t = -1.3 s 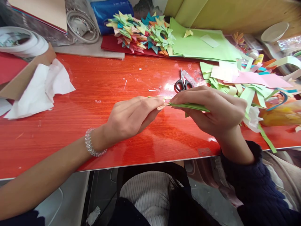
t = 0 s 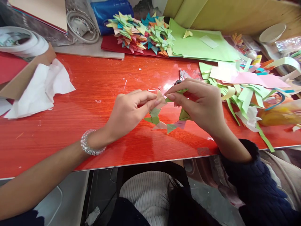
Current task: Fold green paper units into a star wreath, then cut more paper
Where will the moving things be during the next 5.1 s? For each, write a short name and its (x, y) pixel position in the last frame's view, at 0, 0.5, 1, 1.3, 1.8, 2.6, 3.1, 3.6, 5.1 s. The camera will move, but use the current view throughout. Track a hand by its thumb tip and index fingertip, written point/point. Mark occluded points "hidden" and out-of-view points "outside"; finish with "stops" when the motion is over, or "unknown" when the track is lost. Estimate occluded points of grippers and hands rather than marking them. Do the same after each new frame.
green and pink paper star wreath: (167, 113) (165, 114) (165, 113) (165, 111) (163, 99) (169, 99) (163, 98) (164, 101) (164, 101)
left hand: (162, 101)/(163, 103) (159, 100)/(157, 108) (160, 100)/(157, 107) (160, 100)/(157, 105) (152, 91)/(149, 93) (157, 103)/(154, 94) (151, 94)/(150, 89) (155, 95)/(155, 91) (156, 96)/(158, 94)
right hand: (168, 95)/(166, 98) (161, 96)/(162, 99) (160, 97)/(164, 101) (162, 93)/(163, 97) (171, 85)/(169, 93) (184, 73)/(185, 76) (171, 85)/(171, 87) (168, 89)/(169, 95) (169, 90)/(166, 91)

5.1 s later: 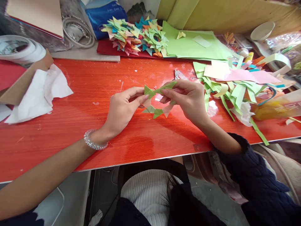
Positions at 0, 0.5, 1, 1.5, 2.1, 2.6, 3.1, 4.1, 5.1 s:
green and pink paper star wreath: (159, 100) (159, 102) (158, 101) (158, 100) (158, 100) (159, 100) (158, 103) (159, 100) (152, 108)
right hand: (163, 90)/(160, 91) (160, 92)/(159, 95) (161, 92)/(160, 94) (163, 91)/(161, 91) (163, 91)/(160, 92) (163, 91)/(161, 92) (159, 94)/(160, 96) (163, 98)/(160, 93) (157, 94)/(156, 91)

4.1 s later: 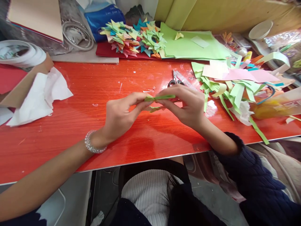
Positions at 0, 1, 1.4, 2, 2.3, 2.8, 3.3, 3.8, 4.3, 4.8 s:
green and pink paper star wreath: (157, 101) (150, 109) (151, 98) (153, 99) (153, 100) (153, 100) (152, 104) (156, 109) (154, 107) (152, 102)
left hand: (151, 101)/(154, 99) (151, 98)/(147, 93) (145, 93)/(142, 89) (150, 98)/(150, 95) (151, 99)/(151, 95) (151, 97)/(151, 95) (152, 98)/(154, 102) (154, 98)/(148, 111) (149, 94)/(149, 95) (146, 92)/(147, 94)
right hand: (161, 99)/(158, 94) (155, 95)/(155, 92) (160, 90)/(159, 92) (161, 95)/(156, 95) (161, 94)/(156, 94) (160, 93)/(157, 94) (158, 98)/(155, 98) (155, 96)/(157, 101) (156, 95)/(159, 100) (157, 94)/(159, 98)

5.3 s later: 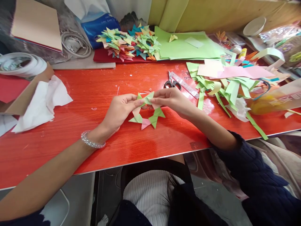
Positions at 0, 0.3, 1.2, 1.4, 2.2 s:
green and pink paper star wreath: (147, 110) (146, 112) (148, 116) (144, 101) (153, 71)
left hand: (145, 99)/(145, 103) (144, 98)/(142, 99) (147, 101)/(146, 104) (138, 92)/(139, 96) (123, 78)/(128, 82)
right hand: (148, 102)/(150, 103) (150, 100)/(151, 102) (148, 102)/(150, 104) (152, 96)/(153, 97) (170, 76)/(168, 78)

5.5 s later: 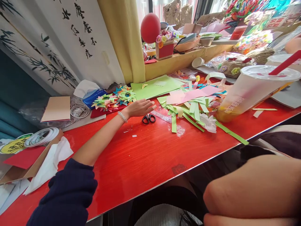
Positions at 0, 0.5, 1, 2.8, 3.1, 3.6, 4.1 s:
small yellow folded paper unit: (144, 86) (144, 86) (144, 86) (153, 90) hidden hidden hidden
left hand: (149, 109)/(155, 108) (166, 102)/(167, 101) (142, 91)/(144, 90) (151, 97)/(153, 93) (148, 97)/(148, 96) (148, 99)/(149, 96) (146, 96)/(148, 94)

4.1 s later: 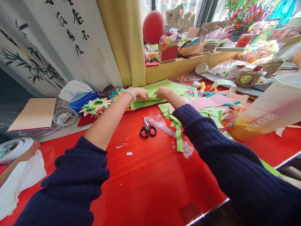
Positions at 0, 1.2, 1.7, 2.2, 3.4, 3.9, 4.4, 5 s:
small pale green paper slip: (163, 88) (163, 88) (156, 94) (156, 94) hidden hidden hidden hidden
left hand: (146, 102)/(148, 100) (129, 103)/(133, 95) (127, 106)/(132, 100) (124, 99)/(125, 92) (150, 109)/(150, 101) (141, 98)/(151, 95) (144, 99)/(149, 96) (147, 102)/(148, 100)
right hand: (156, 98)/(156, 96) (155, 98)/(161, 94) (156, 96)/(161, 91) (156, 97)/(162, 91) unknown

